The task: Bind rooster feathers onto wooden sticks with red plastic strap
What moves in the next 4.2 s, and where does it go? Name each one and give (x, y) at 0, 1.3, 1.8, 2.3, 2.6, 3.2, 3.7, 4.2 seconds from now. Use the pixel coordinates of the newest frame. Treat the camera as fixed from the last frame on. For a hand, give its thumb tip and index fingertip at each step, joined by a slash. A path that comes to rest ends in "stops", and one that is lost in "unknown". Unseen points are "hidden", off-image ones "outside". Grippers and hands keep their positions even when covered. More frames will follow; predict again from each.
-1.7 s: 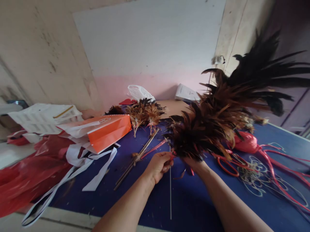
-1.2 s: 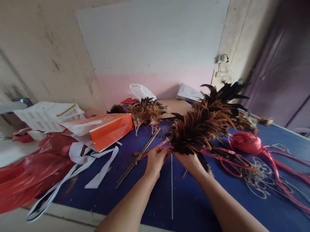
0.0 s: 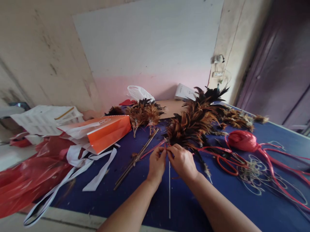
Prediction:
brown and black feather duster: (194, 121) (190, 119) (179, 112) (179, 111) (179, 111) (179, 112) (175, 113) (193, 116)
red plastic strap: (201, 150) (199, 150) (194, 145) (194, 145) (194, 147) stops
left hand: (168, 149)/(167, 152) (168, 149)/(168, 152) (166, 148)/(166, 148) (167, 148)/(166, 146) (168, 148)/(166, 141) (167, 149)/(165, 142) (166, 149)/(164, 141) (172, 154)/(171, 155)
right hand: (170, 150)/(167, 152) (170, 150)/(169, 153) (165, 156)/(163, 158) (168, 150)/(168, 149) (171, 145)/(173, 145) (169, 147)/(170, 149) (169, 146)/(171, 144) (163, 159)/(159, 159)

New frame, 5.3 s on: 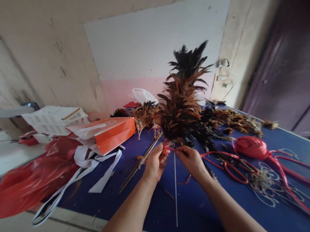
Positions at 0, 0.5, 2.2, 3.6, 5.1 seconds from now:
brown and black feather duster: (180, 103) (181, 109) (151, 95) (162, 90) (158, 85)
red-handled scissors: (234, 169) (234, 169) (233, 164) (190, 175) (185, 171)
red plastic strap: (206, 154) (179, 149) (185, 175) (188, 144) (212, 143)
left hand: (164, 144)/(165, 150) (166, 147)/(165, 148) (161, 143)/(161, 140) (164, 145)/(164, 142) (169, 147)/(171, 147)
right hand: (176, 151)/(174, 152) (183, 147)/(181, 147) (229, 162)/(227, 161) (177, 171)/(178, 171) (177, 157)/(173, 165)

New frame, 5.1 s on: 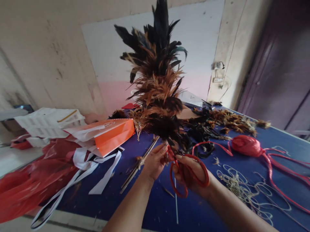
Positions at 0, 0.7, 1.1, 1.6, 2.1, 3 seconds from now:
brown and black feather duster: (157, 87) (176, 90) (172, 90) (155, 95) (158, 98) (168, 105)
red-handled scissors: (184, 169) (186, 168) (204, 159) (191, 163) (276, 152) (239, 177)
right hand: (176, 156)/(172, 163) (181, 147)/(178, 161) (193, 149)/(191, 151) (182, 167)/(180, 160) (265, 147)/(266, 146) (232, 167)/(229, 165)

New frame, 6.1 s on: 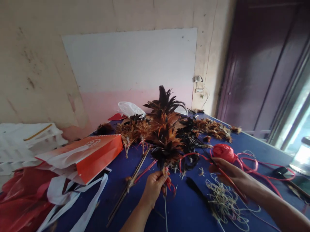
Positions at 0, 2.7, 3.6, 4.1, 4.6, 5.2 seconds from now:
brown and black feather duster: (165, 132) (148, 129) (154, 128) (146, 128) (152, 130) (164, 132)
red-handled scissors: hidden hidden hidden (179, 156) (178, 165) (184, 161)
left hand: (168, 172)/(170, 176) (160, 167)/(159, 166) (161, 167)/(163, 170) (157, 165)/(160, 168) (161, 166)/(162, 173) (166, 170)/(167, 180)

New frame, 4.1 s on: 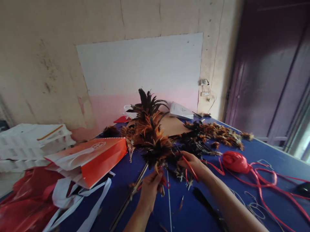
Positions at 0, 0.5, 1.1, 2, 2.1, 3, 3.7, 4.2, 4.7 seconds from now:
brown and black feather duster: (152, 132) (158, 135) (170, 137) (186, 143) (187, 143) (198, 146) (133, 123) (137, 128) (158, 127)
red-handled scissors: (186, 164) (184, 174) (191, 169) (208, 157) (211, 154) (236, 148) (190, 147) (167, 170) (176, 166)
left hand: (162, 173)/(165, 176) (166, 175)/(168, 182) (172, 179)/(172, 190) (176, 186)/(174, 197) (176, 186)/(175, 197) unknown
right hand: (179, 164)/(175, 157) (178, 171)/(174, 163) (182, 162)/(180, 156) (202, 147)/(200, 144) (204, 144)/(201, 141) (229, 132)/(226, 129) (191, 150)/(186, 141) (168, 168)/(164, 158) (175, 156)/(171, 145)

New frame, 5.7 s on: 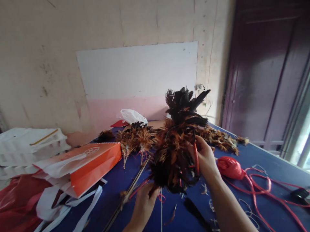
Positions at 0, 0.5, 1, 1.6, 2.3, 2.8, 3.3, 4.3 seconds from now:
brown and black feather duster: (178, 143) (183, 147) (161, 143) (139, 138) (151, 139) (166, 141) (173, 144) (190, 155)
red-handled scissors: (196, 156) (210, 154) (190, 170) (170, 178) (171, 169) (180, 161) (192, 155) (231, 155)
right hand: (186, 145)/(187, 137) (198, 140)/(197, 131) (183, 169)/(181, 165) (163, 174)/(160, 169) (166, 162)/(163, 157) (176, 153)/(173, 146) (187, 147)/(184, 138) (221, 139)/(218, 131)

